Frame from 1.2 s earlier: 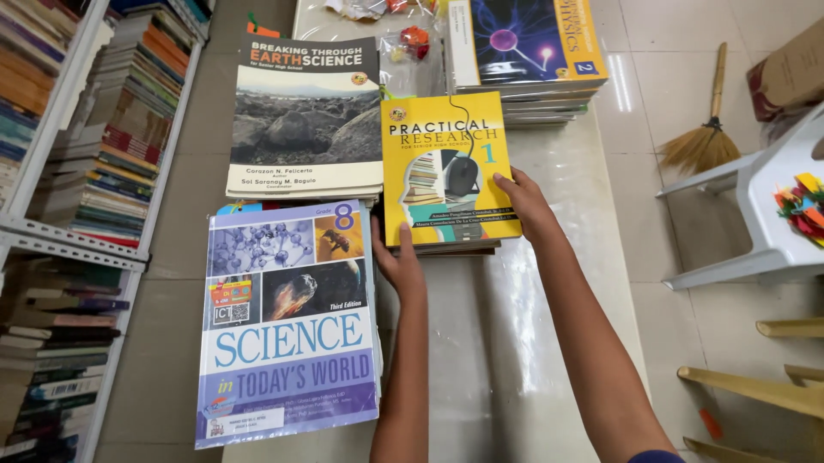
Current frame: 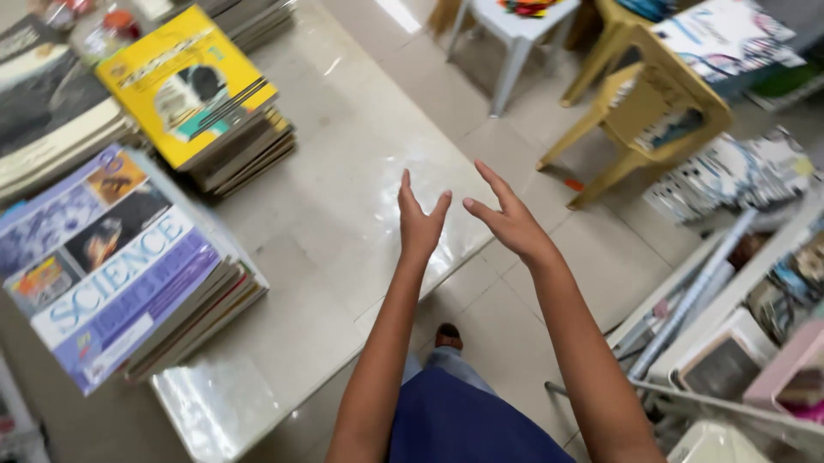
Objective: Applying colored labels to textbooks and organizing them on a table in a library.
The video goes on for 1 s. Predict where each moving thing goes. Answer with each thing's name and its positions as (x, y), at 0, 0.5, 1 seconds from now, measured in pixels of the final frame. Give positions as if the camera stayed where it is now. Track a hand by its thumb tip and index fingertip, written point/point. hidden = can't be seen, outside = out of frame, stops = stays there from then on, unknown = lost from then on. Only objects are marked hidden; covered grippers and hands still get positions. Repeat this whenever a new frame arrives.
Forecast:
left hand: (448, 191)/(401, 167) (578, 344)/(564, 289) outside
right hand: (467, 201)/(479, 160) (574, 378)/(593, 353) outside

